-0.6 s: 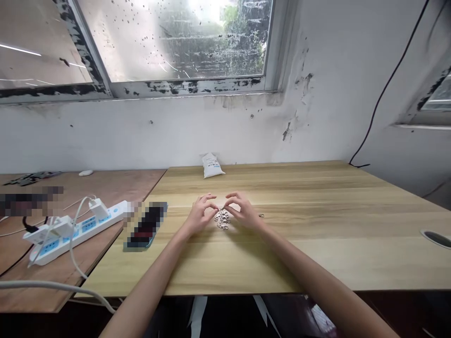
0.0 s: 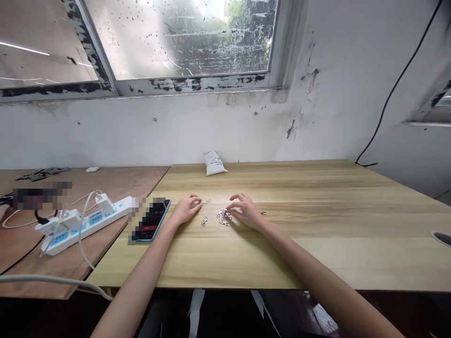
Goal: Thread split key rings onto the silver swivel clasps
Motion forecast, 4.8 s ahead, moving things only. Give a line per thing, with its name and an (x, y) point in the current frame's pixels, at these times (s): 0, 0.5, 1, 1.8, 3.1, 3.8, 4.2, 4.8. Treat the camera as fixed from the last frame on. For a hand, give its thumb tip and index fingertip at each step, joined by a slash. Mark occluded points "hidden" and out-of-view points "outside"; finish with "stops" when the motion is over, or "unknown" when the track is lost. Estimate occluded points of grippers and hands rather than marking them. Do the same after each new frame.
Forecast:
silver swivel clasp: (227, 210) (248, 211) (245, 213) (240, 207) (222, 221) (226, 211) (229, 214) (228, 216)
left hand: (201, 203)/(202, 201) (207, 202)/(208, 201) (208, 199)/(207, 200) (214, 202)/(214, 198) (203, 211)/(206, 204) (198, 210)/(198, 208) (196, 211)/(196, 212) (207, 210)/(209, 209)
right hand: (230, 209)/(228, 209) (249, 206)/(249, 207) (246, 212)/(247, 215) (245, 210)/(240, 214) (222, 219)/(220, 222) (224, 207)/(224, 212) (229, 210)/(228, 215) (228, 210)/(227, 214)

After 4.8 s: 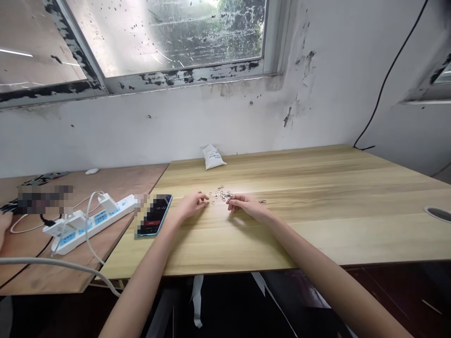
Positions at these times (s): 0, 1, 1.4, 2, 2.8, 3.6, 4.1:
left hand: (208, 203)/(210, 202) (222, 200)/(222, 197) (224, 201)/(223, 201) (222, 202)/(221, 202) (226, 199)/(225, 199) (225, 203)/(224, 204) (227, 205)/(228, 204)

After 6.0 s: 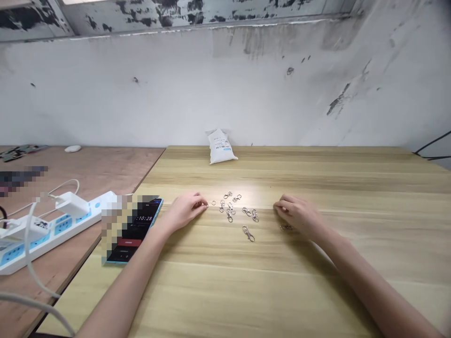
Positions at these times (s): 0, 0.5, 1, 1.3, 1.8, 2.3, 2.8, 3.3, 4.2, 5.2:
silver swivel clasp: hidden (269, 214) (254, 217) (249, 220) (250, 217) (264, 226) (264, 226) (253, 218) (245, 215) (240, 218)
small split key ring: (206, 207) (207, 207) (206, 208) (206, 208) (206, 212) (206, 211) (218, 214) (225, 220) (229, 217) (232, 219)
left hand: (205, 206)/(206, 208) (204, 203)/(204, 211) (202, 206)/(203, 210) (204, 208)/(205, 210) (207, 213)/(203, 212) (208, 212)/(204, 215) (217, 213)/(219, 217) (224, 219)/(224, 222) (226, 216)/(227, 220) (230, 219)/(231, 222)
right hand: (279, 205)/(277, 211) (274, 215)/(278, 223) (266, 217)/(266, 225) (259, 220)/(261, 230) (261, 212)/(263, 221) (274, 213)/(277, 220) (276, 227)/(271, 234) (257, 218)/(256, 225) (254, 219)/(239, 208) (249, 218)/(241, 218)

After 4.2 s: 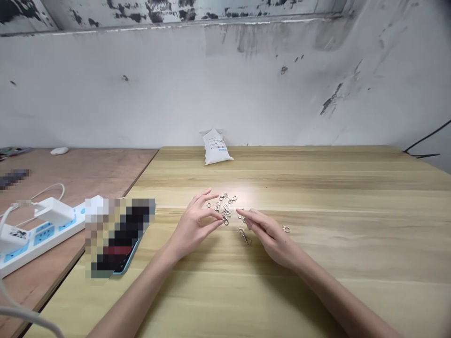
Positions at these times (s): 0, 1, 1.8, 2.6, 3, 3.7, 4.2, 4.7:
silver swivel clasp: (241, 218) (235, 221) (236, 225) (236, 226) (236, 227) (234, 226) (232, 227) (235, 230)
small split key ring: (224, 221) (228, 223) (230, 227) (230, 227) (230, 227) (228, 223) (229, 225) (233, 229)
left hand: (222, 220)/(223, 223) (225, 223)/(226, 225) (226, 225)/(226, 228) (227, 225)/(227, 229) (227, 225)/(227, 229) (226, 222)/(226, 225) (228, 224)/(229, 226) (231, 229)/(230, 232)
right hand: (250, 222)/(235, 211) (245, 221)/(237, 221) (243, 225)/(237, 226) (244, 226)/(239, 229) (244, 228)/(237, 230) (240, 230)/(235, 230) (238, 230)/(229, 234) (237, 231)/(233, 235)

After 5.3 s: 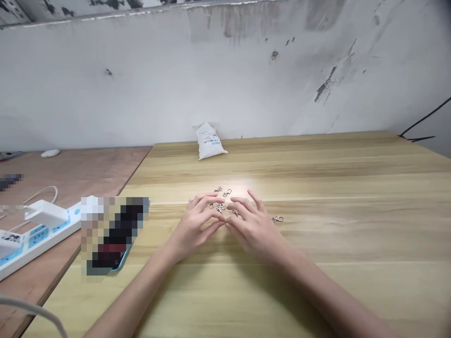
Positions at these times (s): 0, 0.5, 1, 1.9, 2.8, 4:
left hand: (223, 221)/(226, 223) (225, 227)/(226, 229) (222, 226)/(224, 228) (222, 223)/(224, 225) (205, 205)/(208, 201) (205, 206)/(209, 207)
right hand: (231, 222)/(229, 226) (231, 223)/(228, 229) (231, 222)/(231, 225) (230, 223)/(229, 227) (232, 220)/(230, 221) (283, 225)/(284, 226)

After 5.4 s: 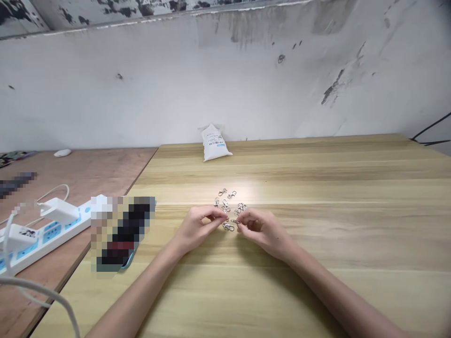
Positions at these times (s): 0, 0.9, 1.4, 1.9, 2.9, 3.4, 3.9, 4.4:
right hand: (240, 227)/(238, 228) (240, 216)/(240, 219) (239, 217)/(238, 219) (240, 218)/(238, 219) (230, 229)/(233, 229) (234, 218)/(232, 219) (235, 221)/(231, 222) (237, 220)/(234, 221)

